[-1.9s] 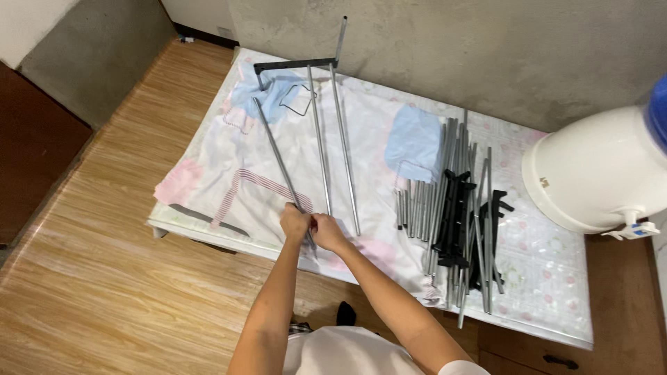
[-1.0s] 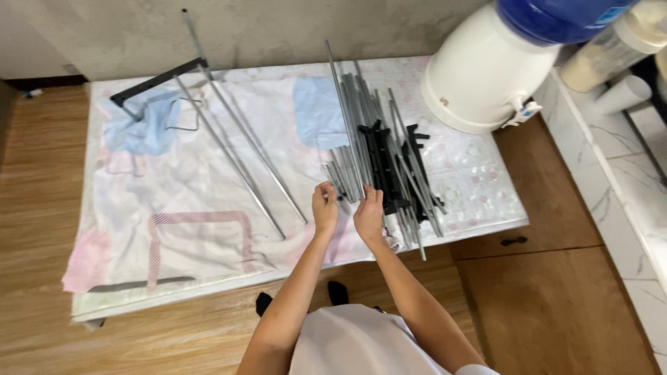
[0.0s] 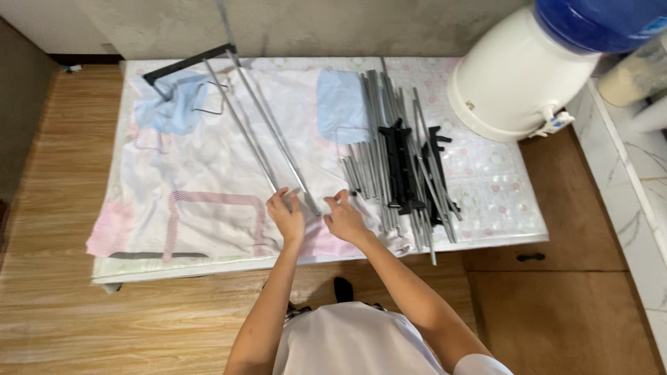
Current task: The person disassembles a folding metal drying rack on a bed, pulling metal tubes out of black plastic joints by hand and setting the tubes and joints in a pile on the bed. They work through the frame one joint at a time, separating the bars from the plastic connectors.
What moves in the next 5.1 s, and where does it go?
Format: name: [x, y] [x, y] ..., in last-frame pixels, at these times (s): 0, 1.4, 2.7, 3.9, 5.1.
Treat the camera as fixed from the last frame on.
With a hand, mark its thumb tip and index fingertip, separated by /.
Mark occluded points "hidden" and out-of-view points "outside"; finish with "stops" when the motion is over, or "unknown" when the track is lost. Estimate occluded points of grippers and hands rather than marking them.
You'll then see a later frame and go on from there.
long silver metal tube: [247, 136] [274, 149] [311, 122] [265, 103] [361, 131]
long silver metal tube: [273, 133] [293, 135] [290, 99] [239, 47] [308, 84]
black plastic connector bar with short leg: [189, 63] [172, 99] [210, 188] [215, 187] [276, 187]
medium-length silver metal tube: [225, 21] [204, 34] [160, 123] [135, 155] [218, 147]
left hand: [294, 192]/[285, 186] [226, 140]/[214, 130] [207, 168]/[223, 174] [201, 176]/[217, 173] [263, 178]/[275, 177]
right hand: [325, 217]/[326, 198] [271, 149]/[268, 138] [220, 174]/[221, 170] [267, 181]/[254, 188] [347, 179]/[357, 182]

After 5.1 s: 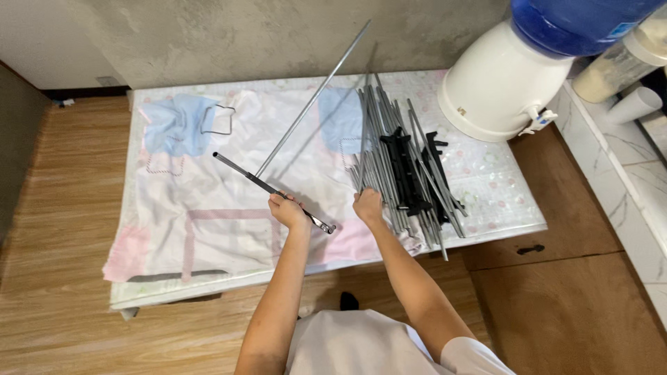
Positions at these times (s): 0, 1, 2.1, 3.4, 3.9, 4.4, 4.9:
long silver metal tube: [313, 100] [336, 107] [375, 162] hidden [365, 83] [350, 154] [324, 104]
black plastic connector bar with short leg: [287, 200] [278, 208] [249, 224] [253, 166] [265, 209] [251, 212] [256, 220]
short metal tube with black cap: hidden [261, 181] hidden hidden hidden [246, 158] [255, 168]
medium-length silver metal tube: [231, 165] [225, 159] [227, 153] [253, 144] [210, 151] [185, 172] [186, 179]
left hand: [271, 193]/[282, 192] [260, 194]/[272, 194] [238, 176]/[254, 186] [247, 157]/[247, 155] [239, 165]/[246, 160] [223, 172]/[231, 168] [226, 180]/[232, 177]
right hand: [351, 188]/[361, 190] [338, 190]/[342, 187] [257, 178]/[262, 178] [263, 160]/[269, 168] [258, 161]/[245, 153] [254, 177]/[263, 189] [307, 198]/[303, 199]

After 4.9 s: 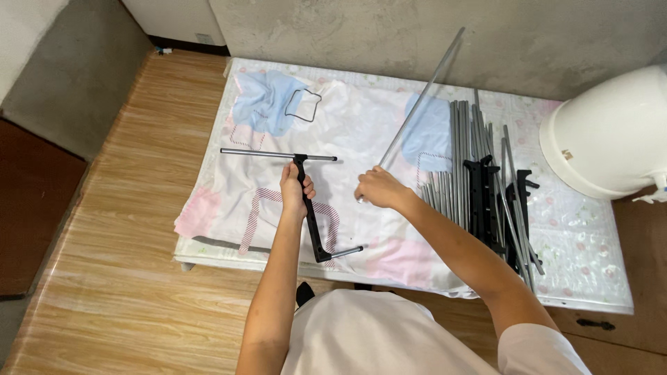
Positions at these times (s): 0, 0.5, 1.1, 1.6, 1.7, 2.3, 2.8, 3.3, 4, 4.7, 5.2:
long silver metal tube: [413, 112] [425, 159] [451, 156] [450, 163] [450, 163] hidden hidden hidden hidden hidden hidden
black plastic connector bar with short leg: [310, 208] [334, 217] [355, 221] [348, 219] [346, 218] [325, 217] [323, 209] [298, 196] [312, 204] [333, 221] [346, 221]
short metal tube with black cap: [322, 158] [356, 172] [385, 179] [383, 176] [385, 175] [363, 170] [358, 173] [358, 187] [356, 173] [406, 215] [424, 206]
medium-length silver metal tube: [257, 153] [296, 158] [326, 158] [317, 158] [318, 156] [299, 153] [292, 152] [298, 131] [284, 141] [316, 159] [314, 168]
left hand: [292, 163]/[298, 161] [326, 171]/[333, 172] [354, 175]/[360, 176] [347, 174]/[356, 174] [347, 173]/[358, 171] [336, 162]/[344, 172] [337, 161]/[337, 182] [340, 160]/[331, 175] [321, 150]/[327, 173] [351, 166]/[353, 188] [357, 173]/[362, 181]
right hand: [364, 201]/[360, 200] [389, 207]/[408, 190] [436, 214]/[449, 205] [429, 199]/[440, 190] [409, 184]/[413, 177] [354, 170]/[358, 166] [349, 170]/[352, 175] [350, 169]/[350, 186] [352, 173]/[344, 174] [402, 200]/[393, 209] [439, 193]/[446, 181]

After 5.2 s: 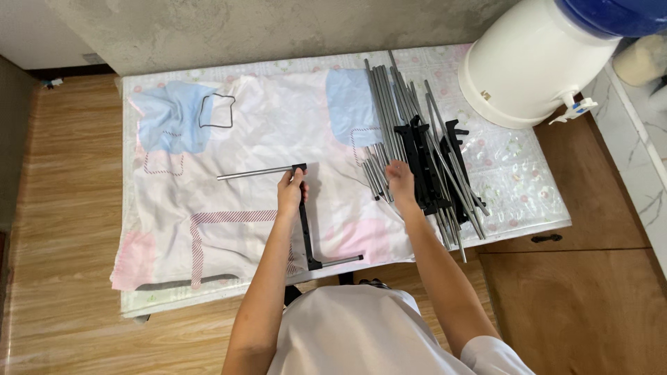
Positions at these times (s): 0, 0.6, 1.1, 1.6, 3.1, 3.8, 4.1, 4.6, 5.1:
black plastic connector bar with short leg: [303, 216] [272, 212] [263, 216] [252, 206] [271, 210] [249, 185] [276, 203] [289, 211] [270, 196]
medium-length silver metal tube: [254, 173] [277, 136] [299, 139] [309, 144] [318, 147] [319, 161] [325, 147] [333, 150] [322, 152]
left hand: [300, 165]/[307, 171] [307, 171]/[303, 173] [315, 188]/[311, 188] [311, 201]/[304, 205] [306, 170]/[313, 189] [273, 145]/[274, 161] [280, 145]/[290, 166] [289, 151]/[299, 170] [285, 151]/[283, 164]
right hand: [384, 162]/[388, 148] [313, 146]/[309, 137] [300, 131]/[300, 152] [313, 132]/[309, 155] [314, 119]/[323, 157] [303, 149]/[297, 162] [298, 149]/[308, 149] [299, 147]/[315, 154] [298, 143]/[313, 158]

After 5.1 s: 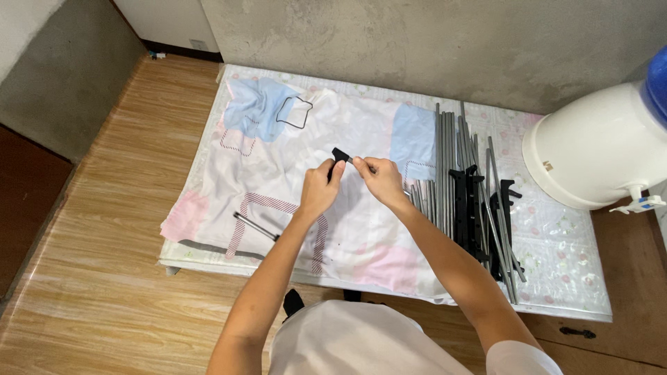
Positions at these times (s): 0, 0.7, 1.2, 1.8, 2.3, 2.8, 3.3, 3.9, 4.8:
black plastic connector bar with short leg: [315, 198] [303, 198] [325, 217] [303, 190] [303, 199] [297, 188] [298, 176] [295, 187] [304, 172]
medium-length silver metal tube: [373, 173] [370, 187] [383, 175] [367, 198] [371, 185] [358, 194] [356, 186] [364, 179] [371, 174]
left hand: [342, 162]/[336, 173] [337, 171]/[329, 178] [342, 167]/[341, 172] [331, 166]/[329, 180] [341, 154]/[338, 171] [322, 158]/[319, 182] [320, 154]/[319, 167] [336, 148]/[332, 164] [339, 165]/[336, 155]
right hand: [355, 158]/[363, 176] [349, 170]/[354, 190] [352, 166]/[356, 168] [353, 172]/[347, 188] [356, 171]/[361, 176] [350, 175]/[345, 190] [344, 168]/[339, 186] [351, 166]/[355, 181] [356, 170]/[355, 177]

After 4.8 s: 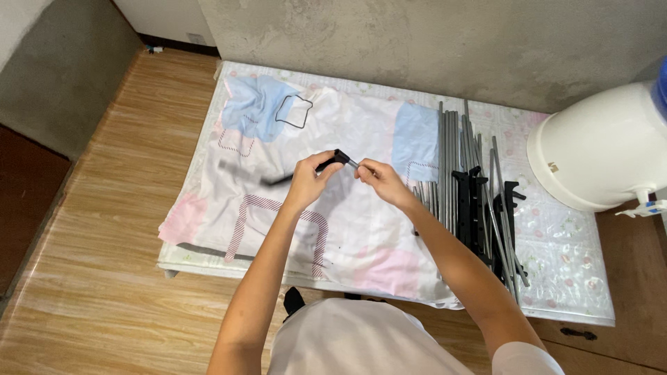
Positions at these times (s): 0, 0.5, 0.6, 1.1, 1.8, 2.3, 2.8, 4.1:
black plastic connector bar with short leg: [304, 173] [298, 161] [300, 164] [324, 159] [304, 154] [301, 158] [296, 155] [302, 142]
medium-length silver metal tube: [372, 174] [365, 154] [366, 157] [380, 138] [361, 168] [349, 176] [353, 168] [365, 159]
left hand: [340, 165]/[336, 156] [349, 171]/[355, 158] [349, 173]/[356, 160] [314, 167]/[334, 166] [307, 163]/[329, 176] [303, 167]/[324, 180] [300, 162]/[320, 176] [306, 154]/[329, 166]
right hand: [357, 170]/[356, 177] [373, 156]/[374, 147] [382, 153]/[361, 160] [384, 136]/[371, 138] [365, 159]/[352, 158] [348, 166]/[338, 165] [356, 160]/[344, 157] [382, 128]/[369, 135]

